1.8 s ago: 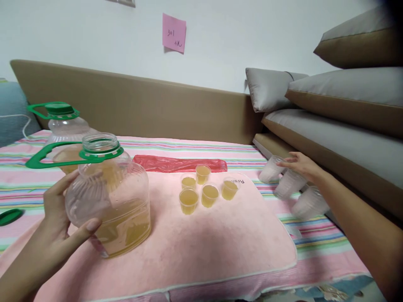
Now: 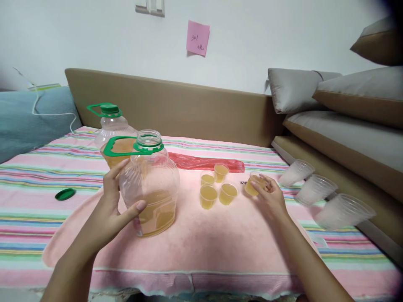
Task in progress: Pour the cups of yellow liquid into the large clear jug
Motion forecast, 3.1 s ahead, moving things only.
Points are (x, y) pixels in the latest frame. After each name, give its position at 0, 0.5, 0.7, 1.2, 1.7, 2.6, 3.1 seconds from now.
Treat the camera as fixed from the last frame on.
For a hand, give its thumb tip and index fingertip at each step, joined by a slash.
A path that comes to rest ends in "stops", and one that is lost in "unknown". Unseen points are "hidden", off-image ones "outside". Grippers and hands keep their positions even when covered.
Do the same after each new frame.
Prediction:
plastic cup of yellow liquid: (254, 185) (253, 156) (233, 142) (172, 145) (170, 143) (166, 136) (165, 133)
left hand: (145, 195)/(127, 162) (147, 198)/(127, 162) (147, 201)/(128, 164) (150, 204)/(130, 166) stops
right hand: (252, 181)/(259, 175) (251, 151)/(254, 143) (231, 135)/(231, 126) (161, 142)/(171, 126) (154, 146)/(167, 125) (152, 148)/(159, 124) (154, 151)/(157, 124)

